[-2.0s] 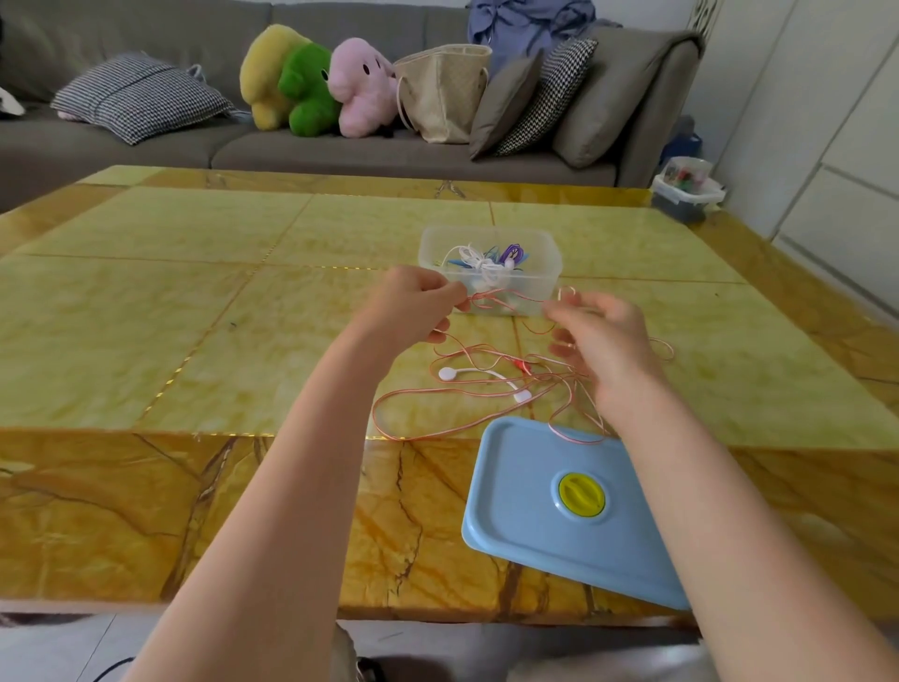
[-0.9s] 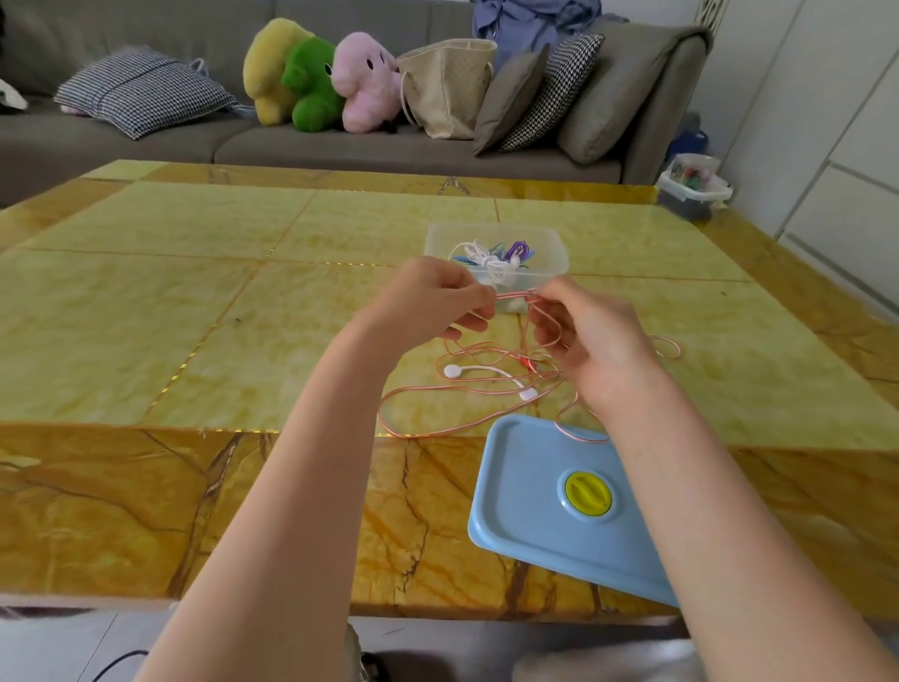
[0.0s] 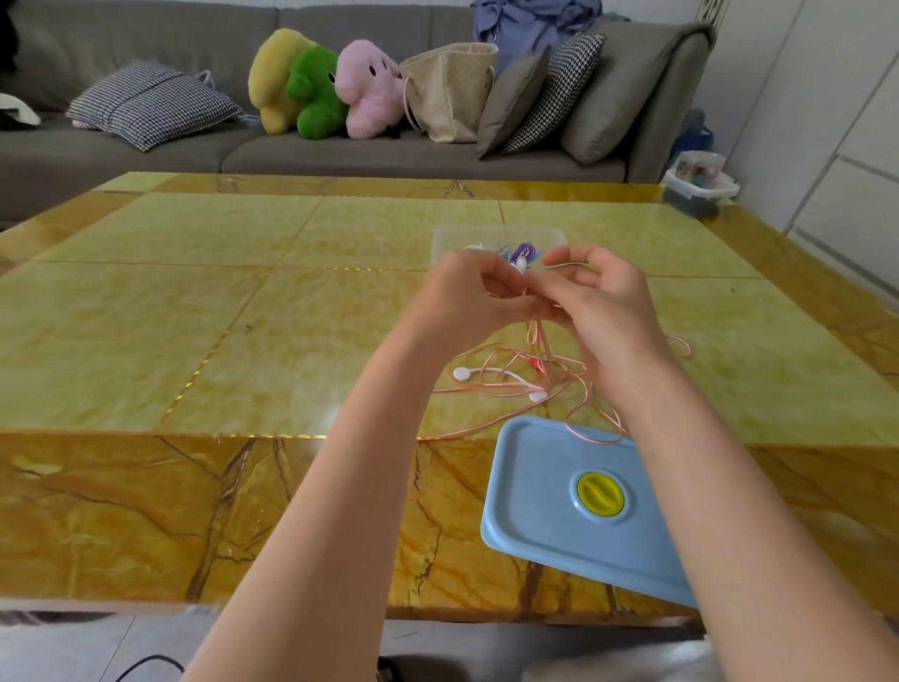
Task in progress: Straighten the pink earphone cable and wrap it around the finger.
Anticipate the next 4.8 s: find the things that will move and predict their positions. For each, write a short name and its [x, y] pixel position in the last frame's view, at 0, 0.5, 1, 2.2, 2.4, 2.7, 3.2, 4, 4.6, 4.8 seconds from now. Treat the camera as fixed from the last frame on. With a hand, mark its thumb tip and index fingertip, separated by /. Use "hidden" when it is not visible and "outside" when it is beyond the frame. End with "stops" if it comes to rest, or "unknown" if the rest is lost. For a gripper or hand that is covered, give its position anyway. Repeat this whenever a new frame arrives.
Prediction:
pink earphone cable: [531, 366] [534, 365] [531, 372] [522, 372] [523, 373] [526, 364] [537, 373] [528, 371] [490, 371] [485, 375]
left hand: [551, 304]/[529, 296] [499, 293]/[499, 308] [445, 285]/[458, 298] [520, 303]/[529, 289] [523, 281]/[533, 279] [469, 262]/[484, 266] [535, 321]/[544, 301] [455, 329]/[455, 338] [463, 278]/[480, 300] [460, 272]/[477, 292]
right hand: [523, 272]/[542, 261] [534, 292]/[554, 281] [596, 275]/[614, 273] [529, 301]/[524, 295] [534, 287]/[533, 281] [569, 283]/[578, 283] [551, 254]/[550, 239] [623, 300]/[623, 281] [454, 331]/[472, 320] [481, 319]/[494, 318]

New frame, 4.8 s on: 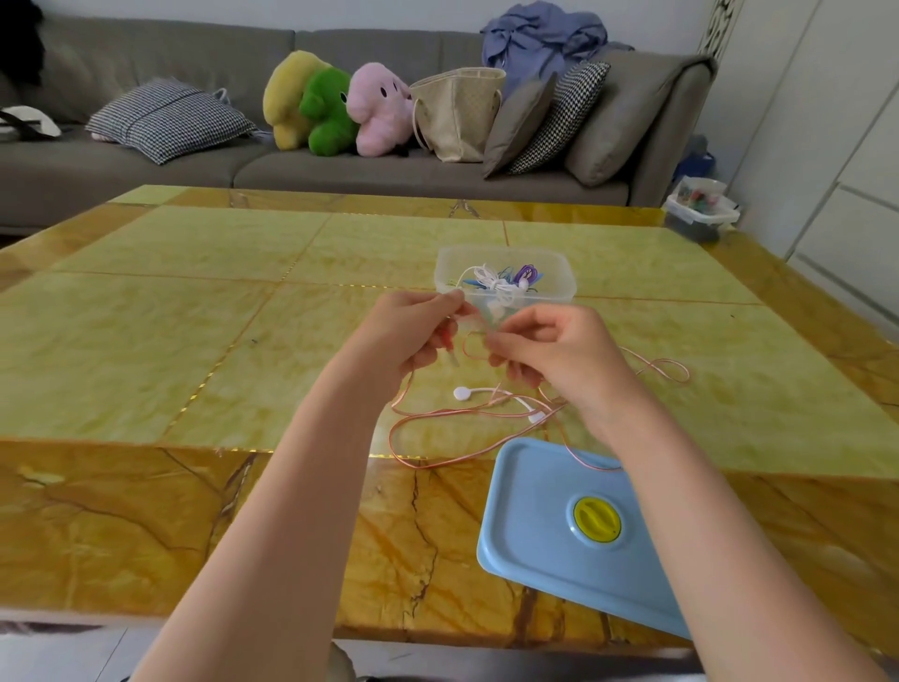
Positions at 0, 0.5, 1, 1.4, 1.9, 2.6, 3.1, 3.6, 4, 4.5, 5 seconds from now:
pink earphone cable: [485, 397] [494, 390] [522, 382] [541, 393] [486, 405] [502, 398] [488, 367] [518, 389] [488, 371] [469, 339] [498, 376]
left hand: [463, 295]/[478, 315] [473, 296]/[482, 298] [437, 295]/[454, 306] [534, 283]/[557, 313] [449, 209]/[475, 248] [468, 310]/[500, 333] [454, 247]/[500, 244] [518, 345]/[541, 378] [461, 298]/[498, 312] [470, 255]/[519, 261] [505, 350]/[526, 384]
right hand: [481, 341]/[494, 341] [475, 331]/[475, 302] [570, 285]/[557, 288] [535, 290]/[537, 288] [477, 332]/[471, 374] [511, 283]/[476, 301] [478, 370]/[523, 409] [552, 310]/[526, 328] [511, 355]/[477, 335] [500, 349]/[554, 368] [529, 337]/[525, 351]

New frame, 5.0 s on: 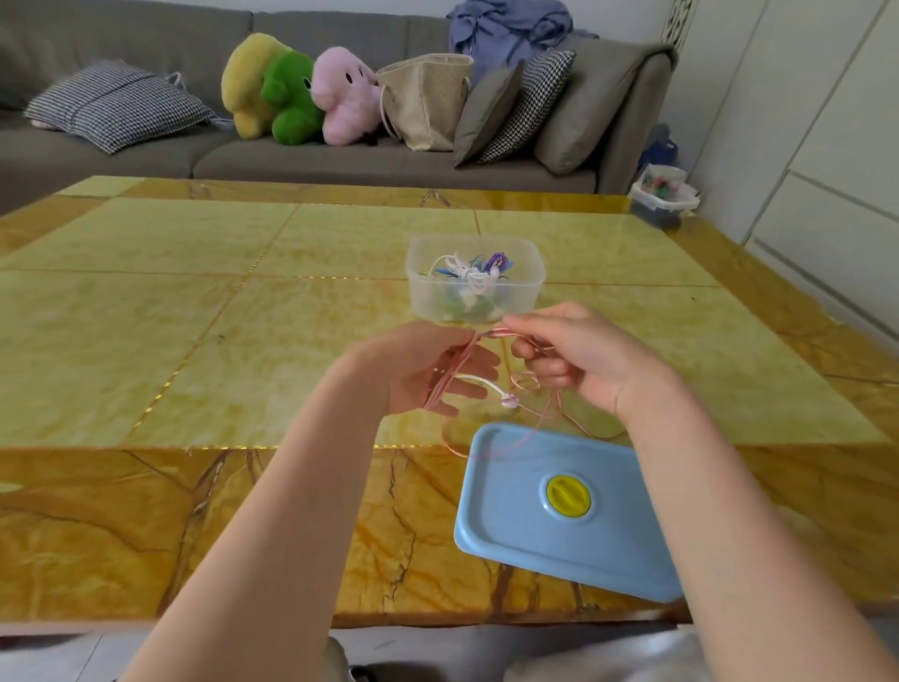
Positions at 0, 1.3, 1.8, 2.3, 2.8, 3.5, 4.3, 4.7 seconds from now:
pink earphone cable: [471, 363] [414, 323] [467, 367] [403, 346] [456, 315] [447, 317] [441, 297] [446, 300]
left hand: [476, 337]/[497, 369] [394, 288]/[421, 285] [499, 327]/[529, 358] [412, 315]/[433, 334] [475, 260]/[513, 267] [446, 275]/[477, 283] [441, 239]/[469, 229] [450, 247]/[481, 242]
right hand: [499, 324]/[495, 337] [460, 352]/[442, 371] [473, 356]/[480, 376] [477, 339]/[449, 344] [464, 350]/[515, 368] [479, 311]/[469, 320] [481, 297]/[456, 332] [458, 322]/[460, 353]

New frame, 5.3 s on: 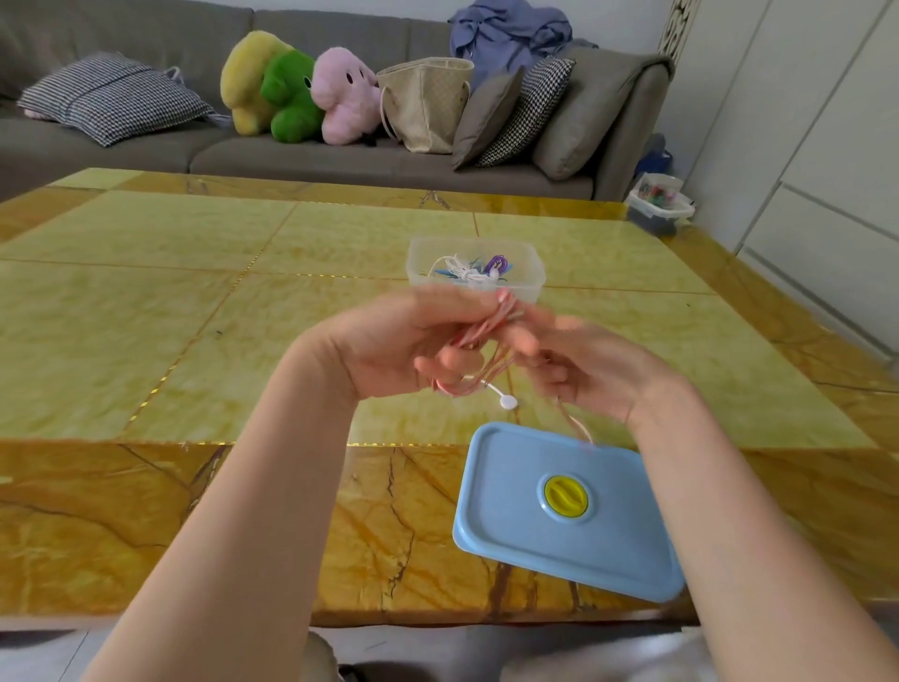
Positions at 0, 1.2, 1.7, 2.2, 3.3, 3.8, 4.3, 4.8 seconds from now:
pink earphone cable: [480, 349] [467, 379] [465, 309] [457, 334] [509, 377] [448, 318] [450, 341] [467, 363]
left hand: [505, 309]/[547, 329] [493, 286]/[523, 378] [454, 240]/[497, 264] [461, 248]/[505, 311] [512, 293]/[559, 355] [429, 262]/[474, 279] [453, 260]/[472, 321] [499, 296]/[501, 369]
right hand: [504, 336]/[498, 341] [504, 328]/[509, 351] [465, 345]/[460, 372] [496, 324]/[489, 312] [566, 412]/[556, 412] [528, 251]/[513, 253] [453, 317]/[450, 305] [478, 374]/[464, 361]

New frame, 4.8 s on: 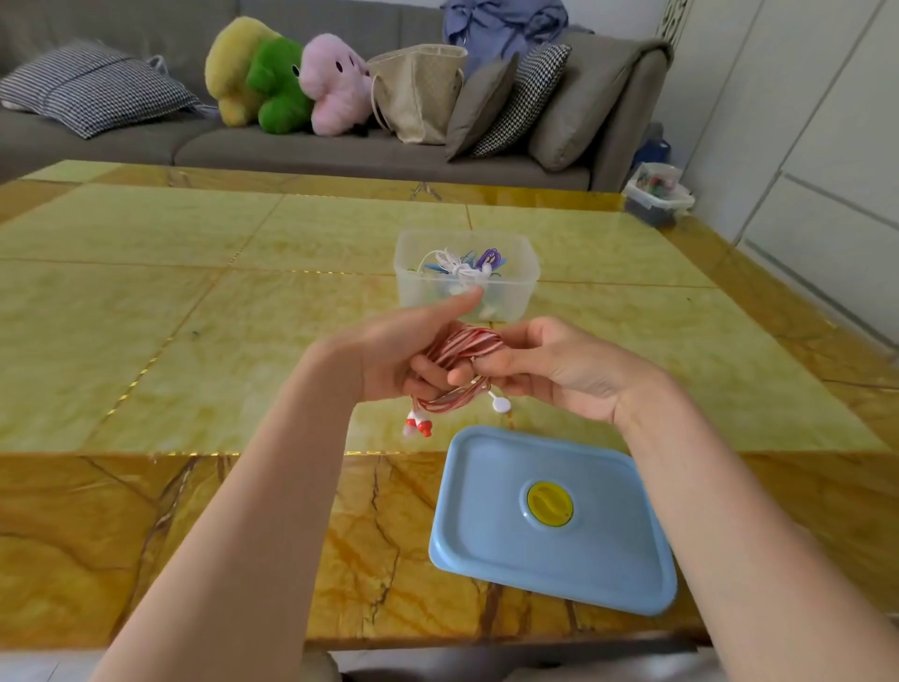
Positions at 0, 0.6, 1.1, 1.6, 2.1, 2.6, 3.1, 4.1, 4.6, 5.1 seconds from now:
pink earphone cable: [455, 366] [440, 365] [463, 350] [481, 375] [477, 341] [469, 338] [470, 343] [454, 314] [474, 309] [460, 289]
white magnetic cable tie: [487, 388] [487, 388] [487, 388] [487, 388] [487, 388] [487, 388] [487, 388] [479, 340] [496, 338] [456, 297]
left hand: [490, 293]/[491, 373] [468, 311]/[479, 362] [475, 272]/[474, 337] [511, 284]/[516, 376] [471, 298]/[494, 323] [475, 294]/[494, 310] [501, 321]/[498, 358] [460, 322]/[465, 346] [479, 316]/[486, 346] [465, 297]/[459, 305]
right hand: [467, 378]/[453, 363] [461, 372]/[462, 356] [483, 340]/[483, 320] [491, 361]/[485, 350] [489, 310]/[492, 302] [487, 307]/[490, 304] [480, 315]/[480, 312] [468, 334]/[474, 339] [479, 335]/[462, 317] [466, 312]/[467, 286]

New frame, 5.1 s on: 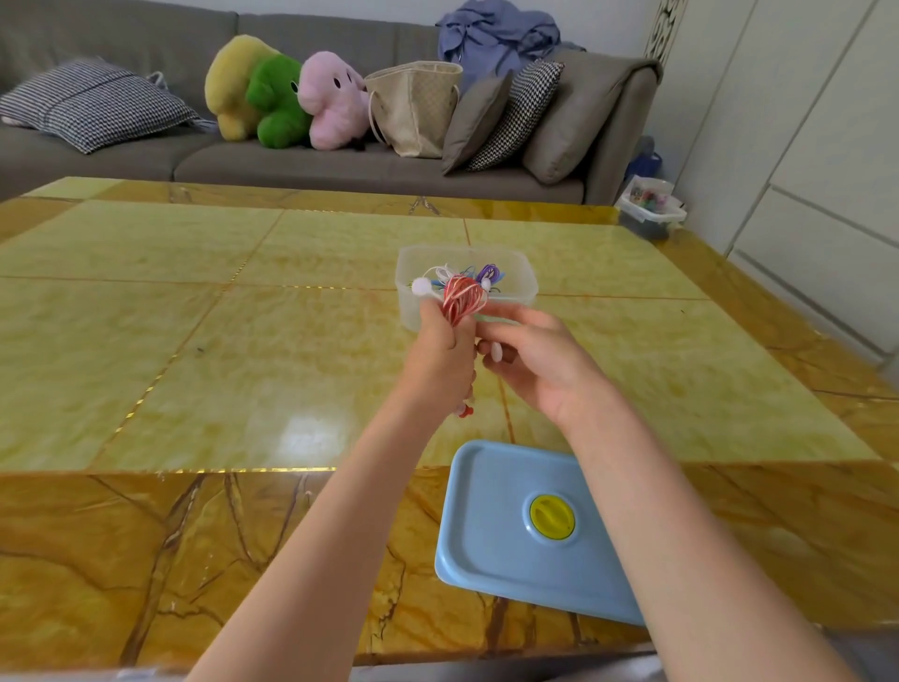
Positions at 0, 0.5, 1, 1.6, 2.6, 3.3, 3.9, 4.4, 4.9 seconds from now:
pink earphone cable: [462, 307] [442, 324] [467, 370] [496, 397] [540, 391] [492, 358] [496, 318] [495, 307] [506, 318]
white magnetic cable tie: [461, 318] [461, 335] [488, 342] [519, 366] [532, 373] [502, 325] [488, 319] [484, 309] [491, 313]
left hand: [467, 314]/[461, 322] [446, 332]/[445, 337] [493, 363]/[491, 376] [522, 391]/[523, 408] [537, 373]/[538, 396] [501, 329]/[513, 360] [481, 314]/[496, 302] [483, 303]/[491, 300] [488, 303]/[495, 316]
right hand: [468, 329]/[468, 304] [479, 342]/[460, 333] [492, 331]/[471, 337] [514, 351]/[496, 360] [528, 358]/[527, 362] [522, 309]/[510, 314] [493, 342]/[488, 342] [486, 328]/[488, 322] [489, 339]/[494, 328]

